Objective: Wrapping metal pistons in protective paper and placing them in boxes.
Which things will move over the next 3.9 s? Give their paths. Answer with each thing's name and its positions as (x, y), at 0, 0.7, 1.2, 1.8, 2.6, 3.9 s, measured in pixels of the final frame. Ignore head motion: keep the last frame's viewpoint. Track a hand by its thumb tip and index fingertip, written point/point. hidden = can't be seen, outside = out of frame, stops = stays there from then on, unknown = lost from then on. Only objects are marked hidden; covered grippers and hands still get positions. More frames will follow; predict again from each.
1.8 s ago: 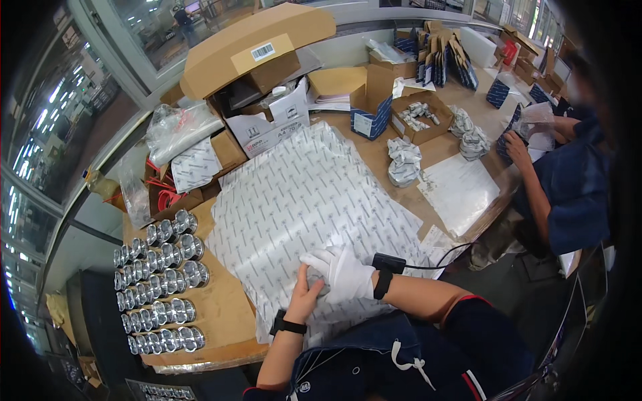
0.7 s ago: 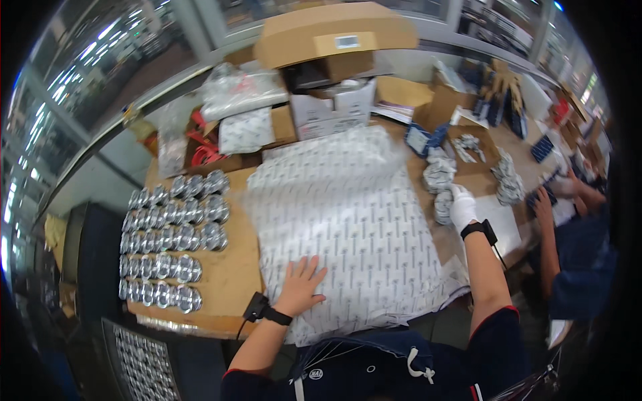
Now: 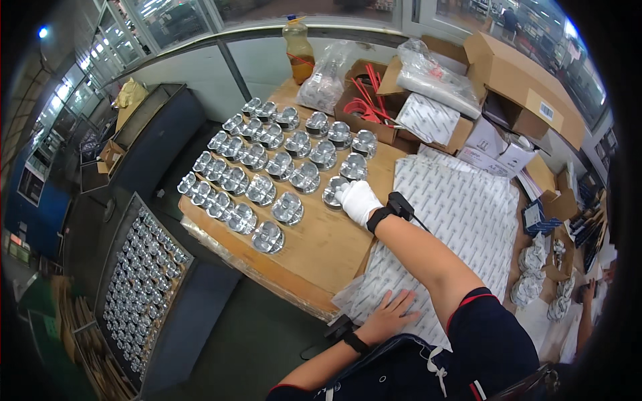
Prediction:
metal piston: (337, 192) (448, 310) (436, 313) (442, 295) (442, 302) (482, 283)
printed wrapping paper sheet: (446, 236) (445, 258) (451, 268) (444, 265) (444, 287) (477, 280)
left hand: (402, 325)/(417, 310) (407, 337)/(414, 332) (426, 324)/(429, 311) (441, 274)/(427, 260) (420, 318)/(430, 285) (452, 273)/(455, 253)
right hand: (347, 198)/(340, 194) (442, 307)/(437, 298) (429, 313)/(426, 309) (441, 305)/(454, 282) (434, 311)/(447, 283) (446, 294)/(474, 264)

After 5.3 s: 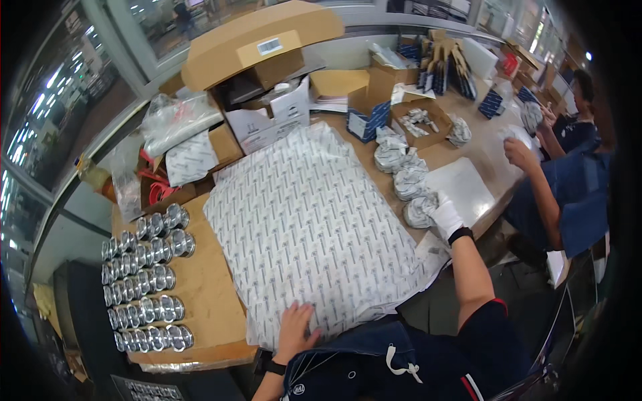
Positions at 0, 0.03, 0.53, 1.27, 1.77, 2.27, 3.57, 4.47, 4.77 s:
metal piston: (420, 211) (421, 208) (421, 190) stops
metal piston: (181, 243) (181, 243) (181, 243) (207, 225) (330, 289) (336, 283) (321, 266) (314, 251) (314, 254)
printed wrapping paper sheet: (420, 211) (421, 208) (421, 190) stops
printed wrapping paper sheet: (309, 231) (309, 231) (309, 231) (309, 231) (293, 233) (312, 239) (315, 241) (316, 250) (317, 253)
left hand: (318, 328)/(307, 304) (321, 332)/(312, 307) (339, 330)/(335, 313) (338, 303)/(337, 297) (340, 314)/(337, 314) (333, 294)/(327, 282) (323, 290)/(308, 255) (326, 273)/(309, 246) (307, 268)/(300, 240)
right hand: (421, 207)/(425, 196) (425, 203)/(429, 193) (305, 195)/(294, 173) (211, 217)/(206, 214) (333, 282)/(326, 277) (345, 273)/(334, 277) (333, 283)/(319, 254) (319, 270)/(315, 228) (314, 282)/(326, 229)

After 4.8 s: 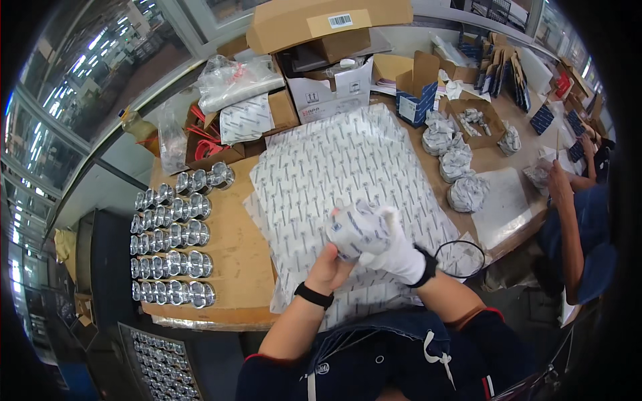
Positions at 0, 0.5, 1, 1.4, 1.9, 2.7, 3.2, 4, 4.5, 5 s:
metal piston: (358, 232) (380, 236) (390, 248) (381, 245) (467, 234) (476, 209) stops
printed wrapping paper sheet: (358, 232) (380, 236) (390, 248) (381, 245) (468, 234) (476, 209) stops
handful of small wrapped piston pins: hidden hidden hidden hidden hidden hidden (447, 132) (461, 128) (462, 119) (424, 122)
left hand: (349, 245)/(343, 216) (366, 275)/(358, 243) (371, 272)/(367, 237) (378, 253)/(375, 236) (360, 276)/(355, 243) (396, 250)/(387, 225) (414, 241)/(401, 224) (429, 239)/(418, 223) (423, 245)/(412, 231) (425, 244)/(416, 229)
right hand: (354, 259)/(376, 208) (375, 255)/(387, 224) (385, 266)/(394, 223) (384, 252)/(387, 229) (463, 232)/(464, 213) (499, 132)/(500, 126) (447, 139)/(446, 139) (456, 133)/(456, 120) (459, 121)/(460, 120) (426, 132)/(421, 127)

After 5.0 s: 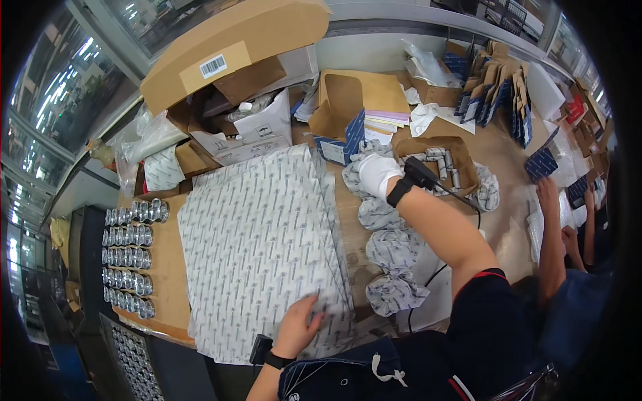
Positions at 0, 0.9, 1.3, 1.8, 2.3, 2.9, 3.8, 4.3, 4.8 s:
paper-wrapped piston: (378, 214) (378, 214) (378, 214) (378, 214) (378, 214) (378, 214) (378, 214) (379, 208) (373, 233)
metal piston: (392, 249) (392, 249) (392, 249) (392, 249) (392, 249) (401, 243) (492, 186) stops
metal piston: (394, 295) (394, 295) (394, 295) (380, 297) (394, 295) (401, 290) (492, 229) (504, 226) (504, 226)
printed wrapping paper sheet: (392, 249) (392, 249) (392, 249) (392, 249) (392, 249) (401, 243) (492, 186) stops
printed wrapping paper sheet: (394, 295) (394, 295) (394, 295) (380, 297) (394, 295) (401, 290) (492, 229) (504, 226) (504, 226)
handful of small wrapped piston pins: (365, 163) (383, 197) (380, 231) hidden hidden hidden hidden hidden hidden
left hand: (322, 315)/(316, 297) (318, 322)/(312, 304) (331, 323)/(328, 303) (339, 301)/(332, 277) (378, 243)/(364, 213) (390, 249)/(376, 230) (477, 231)/(476, 211) (383, 226)/(369, 197) (386, 247)/(381, 226)
right hand: (365, 178)/(361, 168) (385, 214)/(375, 198) (375, 248)/(379, 230) (368, 305)/(360, 289) (373, 297)/(370, 270) (377, 297)/(375, 276) (466, 237)/(479, 211) (416, 202)/(431, 168) (345, 197)/(348, 180)

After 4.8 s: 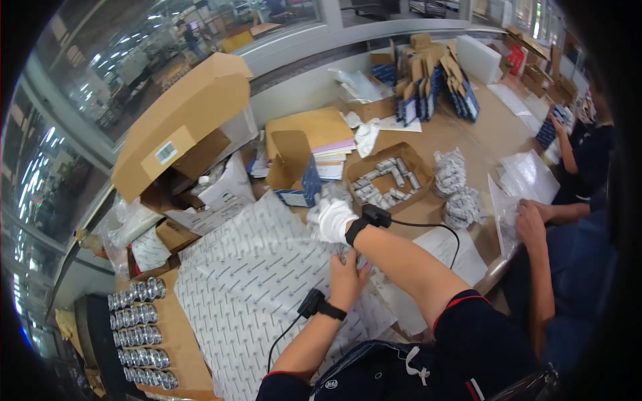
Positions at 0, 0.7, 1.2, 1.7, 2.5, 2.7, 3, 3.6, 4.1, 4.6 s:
paper-wrapped piston: (348, 259) (441, 251) (451, 251) stops
paper-wrapped piston: (327, 206) (422, 213) (437, 212) stops
metal piston: (167, 380) (167, 380) (167, 380) (167, 380) (167, 380) (167, 380) (167, 380) (167, 380) (181, 381) (277, 362)
printed wrapping paper sheet: (266, 281) (266, 281) (266, 281) (284, 321) (248, 323) (235, 339) (233, 342) (220, 333) stops
left hand: (366, 267)/(355, 250) (447, 267)/(446, 245) (433, 269)/(429, 241) (327, 334)/(304, 314) (234, 359)/(237, 344) (223, 359)/(233, 343) (237, 371)/(219, 359) (282, 391)/(266, 369) (281, 393)/(266, 371) (268, 387)/(264, 377)
right hand: (314, 235)/(313, 219) (421, 235)/(411, 222) (436, 233)/(435, 203) (351, 323)/(357, 285) (266, 349)/(260, 331) (259, 369)/(239, 365) (258, 392)/(253, 387) (175, 378)/(159, 370) (183, 379)/(185, 375) (281, 363)/(273, 353)

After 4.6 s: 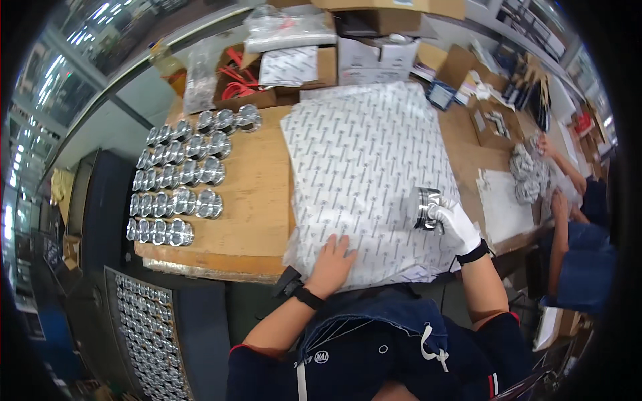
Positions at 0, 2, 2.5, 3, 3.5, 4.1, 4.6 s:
metal piston: (428, 209) (384, 201) (381, 216) (387, 186) (411, 184) (392, 202) (383, 207)
printed wrapping paper sheet: (366, 185) (384, 183) (376, 222) (389, 185) (415, 182) (395, 200) (385, 205)
left hand: (349, 264)/(351, 250) (381, 225)/(377, 190) (374, 225)/(362, 196) (380, 211)/(370, 183) (383, 185)/(382, 182) (377, 221)/(373, 181) (370, 223)/(374, 194)
right hand: (426, 213)/(416, 203) (382, 217)/(384, 191) (388, 219)/(381, 198) (396, 206)/(404, 161) (411, 184)/(421, 153) (391, 224)/(388, 185) (382, 216)/(382, 195)

